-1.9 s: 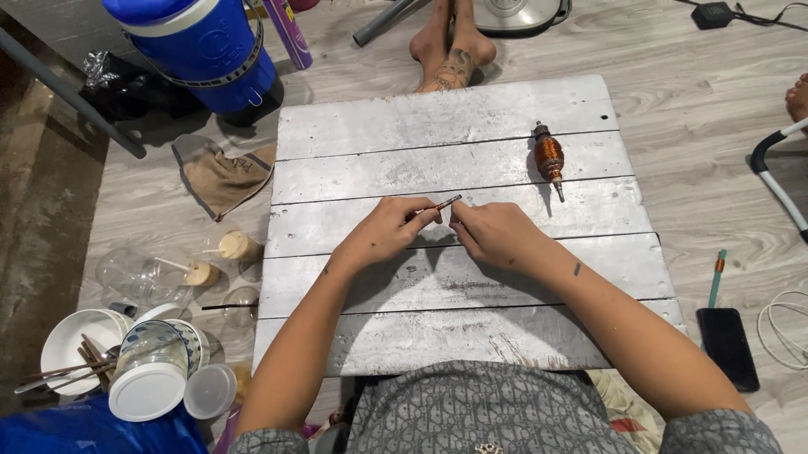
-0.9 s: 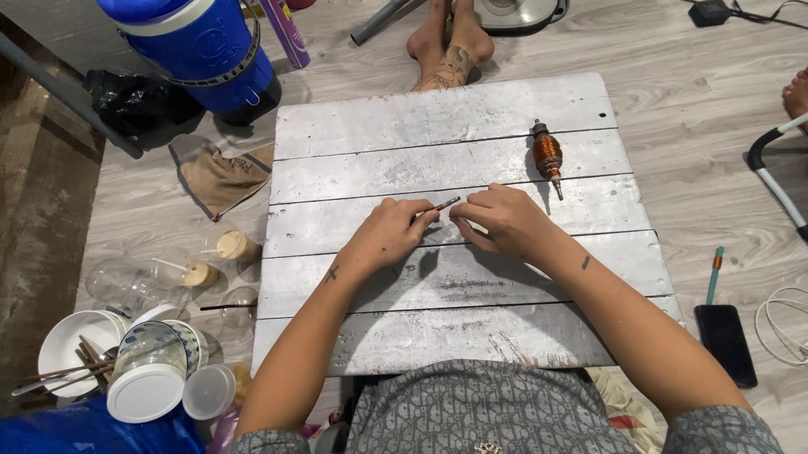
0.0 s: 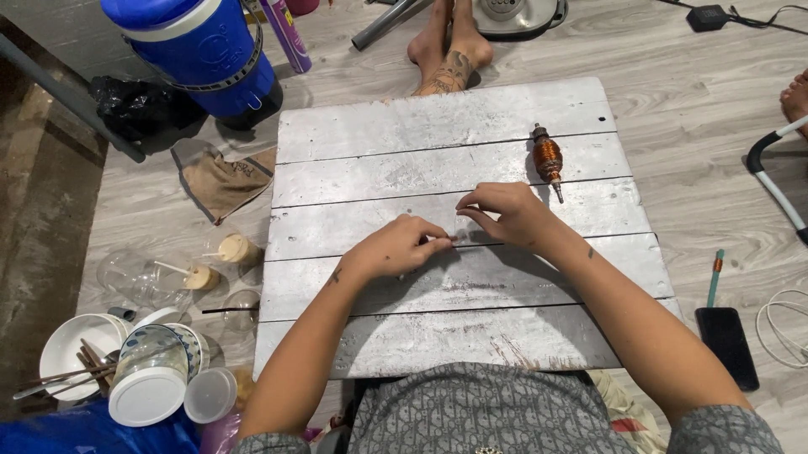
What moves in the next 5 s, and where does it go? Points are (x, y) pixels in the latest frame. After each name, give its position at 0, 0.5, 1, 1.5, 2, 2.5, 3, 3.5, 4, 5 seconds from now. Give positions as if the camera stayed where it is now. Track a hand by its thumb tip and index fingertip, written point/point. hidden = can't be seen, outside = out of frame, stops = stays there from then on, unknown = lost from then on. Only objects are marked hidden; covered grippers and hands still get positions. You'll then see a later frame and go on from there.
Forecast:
thin metal rod wound with copper wire: (448, 240) (437, 198) (432, 192) (439, 225) (415, 195) (420, 180) (404, 173) (356, 147) (370, 155) (433, 203)
left hand: (443, 241)/(447, 252) (432, 202)/(441, 216) (425, 200)/(430, 217) (438, 235)/(438, 249) (419, 195)/(407, 222) (423, 180)/(393, 223) (406, 174)/(380, 216) (355, 155)/(361, 185) (372, 154)/(367, 193) (440, 207)/(415, 235)
right hand: (463, 208)/(462, 209) (463, 219)/(469, 215) (459, 224)/(462, 222) (464, 215)/(466, 220) (447, 221)/(439, 209) (451, 208)/(456, 204) (464, 191)/(438, 178) (469, 187)/(460, 175) (472, 187)/(475, 183) (447, 218)/(445, 218)

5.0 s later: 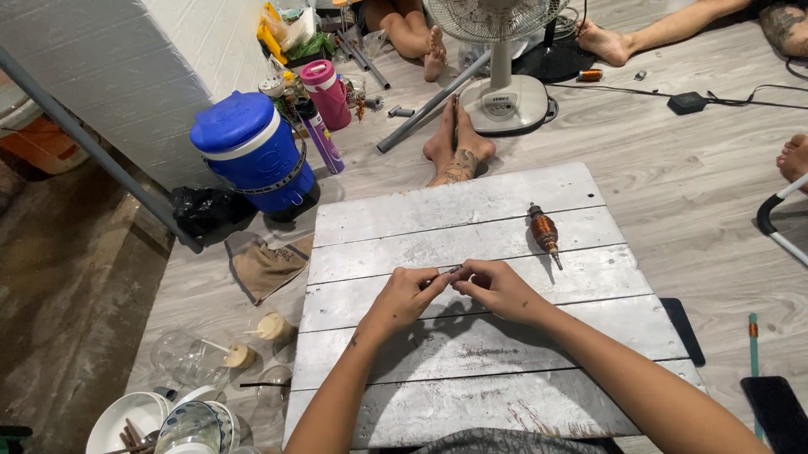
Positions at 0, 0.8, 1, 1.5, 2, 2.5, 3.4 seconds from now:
thin metal rod wound with copper wire: (443, 274) (443, 273) (441, 273) (426, 252) (420, 249) (442, 271) (440, 280)
left hand: (449, 276)/(429, 302) (446, 275)/(439, 300) (442, 274)/(437, 299) (431, 254)/(425, 281) (423, 249)/(419, 277) (448, 275)/(433, 293) (444, 298)/(437, 297)
right hand: (457, 286)/(456, 287) (463, 289)/(467, 288) (464, 287)/(466, 286) (476, 271)/(468, 264) (480, 253)/(473, 244) (456, 274)/(462, 265) (464, 288)/(462, 285)

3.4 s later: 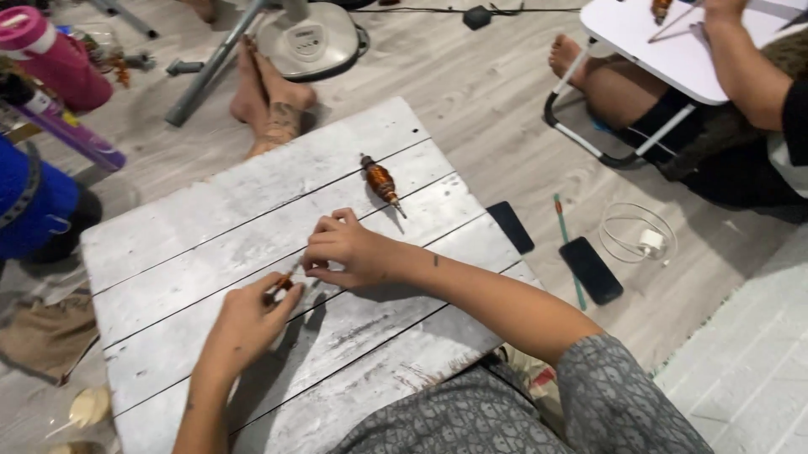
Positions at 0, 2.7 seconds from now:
thin metal rod wound with copper wire: (288, 274) (304, 288)
left hand: (299, 292)/(294, 291) (309, 288)/(311, 311)

